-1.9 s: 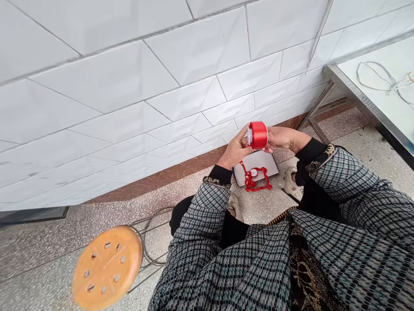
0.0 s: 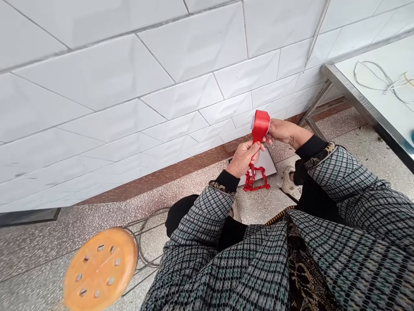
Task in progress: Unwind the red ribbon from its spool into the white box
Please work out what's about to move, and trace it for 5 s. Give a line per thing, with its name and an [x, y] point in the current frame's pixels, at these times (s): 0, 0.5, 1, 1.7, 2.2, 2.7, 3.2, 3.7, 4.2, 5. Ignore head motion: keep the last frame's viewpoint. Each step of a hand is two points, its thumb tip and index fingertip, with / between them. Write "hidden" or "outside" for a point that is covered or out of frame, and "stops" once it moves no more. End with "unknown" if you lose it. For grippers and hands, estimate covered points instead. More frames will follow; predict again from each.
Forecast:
red ribbon spool: [261, 123] [258, 132] [257, 132] [263, 121] [259, 128] [256, 131] [266, 116] [264, 119] [260, 128] [261, 123]
left hand: [263, 140]/[262, 151] [262, 148]/[255, 127] [259, 144]/[256, 137] [261, 139]/[261, 149] [262, 142]/[256, 129] [259, 143]/[255, 139] [260, 136]/[258, 145] [258, 138]/[260, 145] [263, 141]/[253, 131] [260, 137]/[258, 144]
right hand: [246, 127]/[258, 135] [243, 137]/[258, 143] [258, 132]/[255, 126] [259, 129]/[260, 131] [248, 138]/[255, 139] [249, 137]/[252, 140] [268, 120]/[265, 121] [256, 123]/[265, 131] [246, 134]/[261, 142] [265, 123]/[263, 122]

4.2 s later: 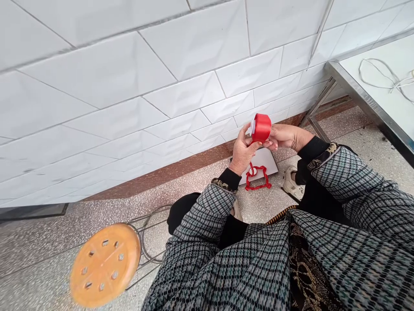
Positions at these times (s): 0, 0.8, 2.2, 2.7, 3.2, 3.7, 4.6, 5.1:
red ribbon spool: [261, 127] [263, 122] [258, 126] [268, 116] [266, 117] [261, 130] [263, 122] [264, 120]
left hand: [265, 140]/[255, 129] [262, 136]/[259, 143] [260, 138]/[257, 138] [262, 134]/[261, 145] [263, 135]/[259, 143] [265, 144]/[260, 133] [263, 134]/[259, 123] [263, 136]/[257, 122]
right hand: [248, 133]/[262, 140] [267, 122]/[265, 121] [256, 131]/[259, 133] [269, 120]/[268, 126] [258, 124]/[263, 129] [246, 138]/[258, 143] [263, 125]/[264, 131] [251, 126]/[265, 132]

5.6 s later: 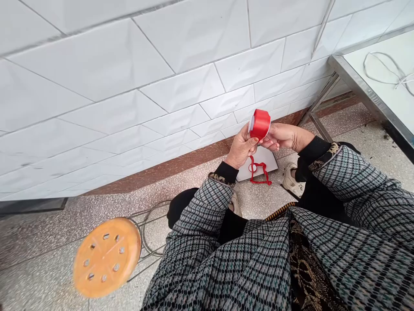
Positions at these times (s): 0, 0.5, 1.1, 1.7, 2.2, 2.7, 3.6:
red ribbon spool: [260, 124] [262, 126] [260, 124] [266, 113] [266, 114] [266, 117] [257, 125]
left hand: [261, 136]/[259, 131] [264, 139]/[262, 123] [261, 133]/[260, 132] [266, 133]/[261, 139] [264, 128]/[260, 139] [262, 128]/[256, 139] [258, 133]/[255, 136]
right hand: [249, 133]/[262, 140] [249, 134]/[263, 140] [265, 120]/[266, 120] [271, 114]/[269, 118] [269, 117]/[269, 122] [254, 120]/[266, 126] [259, 127]/[258, 124]

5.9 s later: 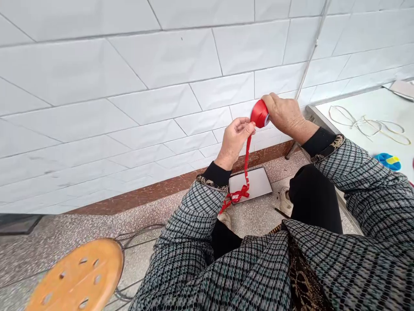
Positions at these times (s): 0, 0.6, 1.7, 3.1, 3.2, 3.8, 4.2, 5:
red ribbon spool: [261, 113] [255, 138] [255, 143] [262, 137] [265, 135] [262, 138] [262, 137] [258, 141]
left hand: [256, 121]/[251, 123] [254, 144]/[250, 148] [257, 151]/[255, 153] [252, 145]/[250, 153] [254, 146]/[252, 153] [253, 148]/[251, 153] [251, 143]/[249, 152] [259, 148]/[253, 148]
right hand: [269, 106]/[264, 103] [261, 135]/[258, 134] [261, 139]/[259, 138] [267, 134]/[265, 133] [269, 133]/[267, 131] [267, 139]/[262, 137] [266, 138]/[262, 137] [246, 141]/[255, 146]

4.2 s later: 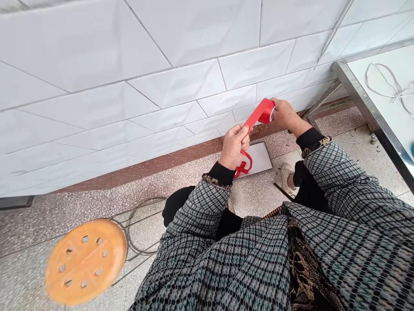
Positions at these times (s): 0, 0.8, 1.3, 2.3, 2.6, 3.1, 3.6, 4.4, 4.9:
red ribbon spool: [267, 111] [261, 118] [258, 121] [254, 119] [258, 114] [259, 114] [257, 120] [257, 122] [265, 111]
left hand: [253, 121]/[249, 132] [263, 127]/[254, 126] [265, 132]/[255, 117] [255, 122]/[248, 133] [258, 122]/[256, 123] [260, 125]/[256, 116] [258, 129]/[253, 114] [259, 128]/[252, 132] [259, 123]/[255, 133]
right hand: [270, 112]/[265, 109] [246, 117]/[257, 124] [247, 129]/[252, 132] [258, 118]/[255, 116] [261, 114]/[258, 117] [255, 119]/[258, 124] [250, 129]/[255, 133] [261, 119]/[260, 118] unknown

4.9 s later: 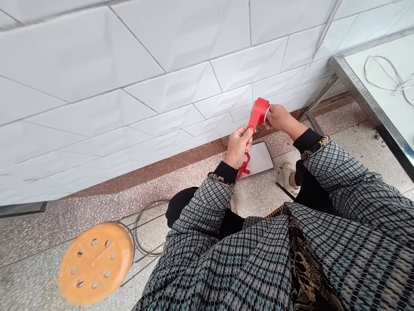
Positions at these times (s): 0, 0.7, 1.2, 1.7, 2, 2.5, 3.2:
red ribbon spool: [261, 111] [256, 121] [257, 123] [265, 109] [263, 114] [257, 124] [268, 102]
left hand: [256, 123]/[253, 133] [261, 133]/[253, 115] [257, 131]/[254, 133] [260, 124]/[256, 138] [261, 127]/[255, 129] [258, 138]/[257, 123] [257, 123]/[255, 135]

